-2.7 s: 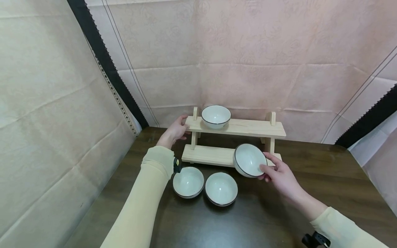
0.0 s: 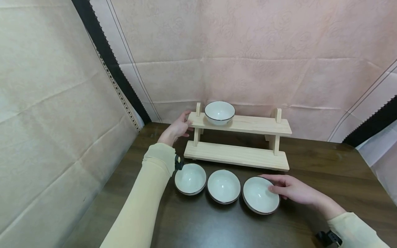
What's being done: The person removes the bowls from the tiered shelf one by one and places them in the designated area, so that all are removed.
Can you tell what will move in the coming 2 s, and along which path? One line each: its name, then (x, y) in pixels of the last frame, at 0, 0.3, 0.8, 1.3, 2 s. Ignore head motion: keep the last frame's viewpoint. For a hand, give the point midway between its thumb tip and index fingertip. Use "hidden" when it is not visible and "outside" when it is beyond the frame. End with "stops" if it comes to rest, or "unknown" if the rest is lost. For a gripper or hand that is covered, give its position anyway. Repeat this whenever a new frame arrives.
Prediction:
right hand: (262, 183) (262, 183) (263, 183) (264, 174) (243, 130)

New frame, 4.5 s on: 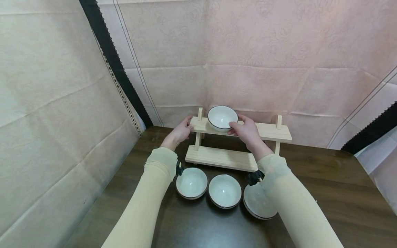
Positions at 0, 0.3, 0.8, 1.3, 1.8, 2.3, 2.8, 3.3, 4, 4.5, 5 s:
white bowl with dark rim: (223, 118) (223, 119) (225, 120) (227, 121) (237, 125) (252, 135) (261, 151) (275, 167) (296, 191) (300, 202) (301, 207)
right hand: (230, 119) (231, 119) (233, 121) (235, 124) (243, 128) (258, 138) (269, 151) (283, 165) (302, 184) (307, 192) (306, 196)

